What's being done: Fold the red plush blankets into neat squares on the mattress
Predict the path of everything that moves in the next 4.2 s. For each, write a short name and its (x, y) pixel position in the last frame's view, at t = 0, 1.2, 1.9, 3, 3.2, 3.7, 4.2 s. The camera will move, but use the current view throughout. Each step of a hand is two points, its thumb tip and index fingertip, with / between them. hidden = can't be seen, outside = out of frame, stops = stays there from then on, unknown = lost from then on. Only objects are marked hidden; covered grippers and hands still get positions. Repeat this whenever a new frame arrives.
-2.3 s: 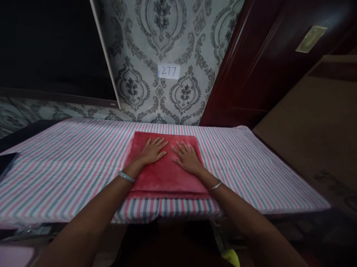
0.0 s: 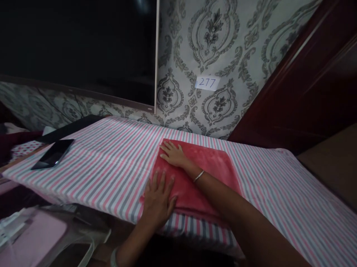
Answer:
left hand: (173, 194)/(174, 177) (178, 153)/(179, 144) (178, 158)/(177, 148) (183, 151)/(179, 142) (184, 150)/(180, 141) (165, 173)/(170, 163) (152, 197)/(162, 180)
right hand: (159, 155)/(159, 147) (170, 177)/(166, 162) (187, 209)/(177, 188) (204, 155)/(206, 149) (205, 156)/(207, 148) (226, 207)/(219, 188) (239, 221)/(232, 198)

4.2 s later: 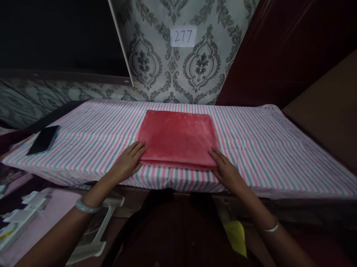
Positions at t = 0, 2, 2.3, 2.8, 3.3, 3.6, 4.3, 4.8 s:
left hand: (140, 162)/(148, 148) (157, 106)/(154, 105) (175, 113)/(171, 107) (173, 118)/(168, 113) (172, 118)/(168, 113) (169, 115)/(166, 107) (172, 119)/(169, 113) (174, 121)/(170, 114)

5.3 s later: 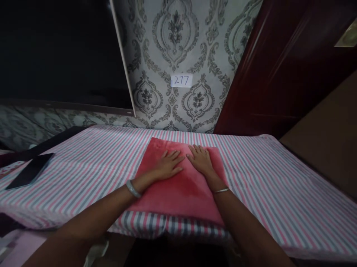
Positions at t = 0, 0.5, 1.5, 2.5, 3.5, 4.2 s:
left hand: (181, 166)/(184, 156) (165, 150)/(163, 143) (179, 182)/(180, 165) (169, 184)/(169, 167) (151, 205)/(154, 178) (135, 199)/(146, 182)
right hand: (188, 155)/(189, 147) (187, 155)/(189, 147) (187, 153)/(190, 144) (204, 187)/(204, 172) (214, 220)/(216, 194) (233, 223)/(229, 191)

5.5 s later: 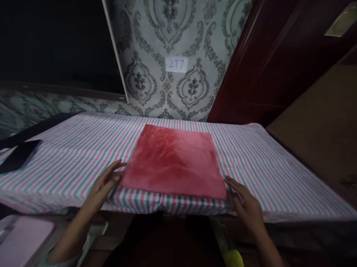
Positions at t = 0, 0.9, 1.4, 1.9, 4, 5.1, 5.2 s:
left hand: (123, 175)/(125, 162) (128, 172)/(132, 166) (132, 173)/(129, 178) unknown
right hand: (232, 193)/(223, 180) (183, 169)/(177, 162) (183, 169)/(177, 162) (182, 167)/(175, 160) (173, 145)/(171, 138) stops

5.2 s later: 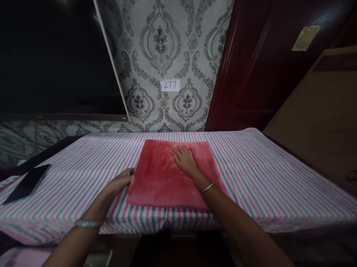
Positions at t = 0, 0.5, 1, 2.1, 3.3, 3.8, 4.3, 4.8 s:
left hand: (143, 180)/(146, 175) (134, 172)/(134, 171) (164, 146)/(161, 142) (172, 150)/(166, 140) (174, 161)/(167, 151) (174, 161)/(167, 151) unknown
right hand: (175, 156)/(173, 150) (180, 151)/(178, 144) (193, 145)/(194, 142) (193, 148)/(195, 144) stops

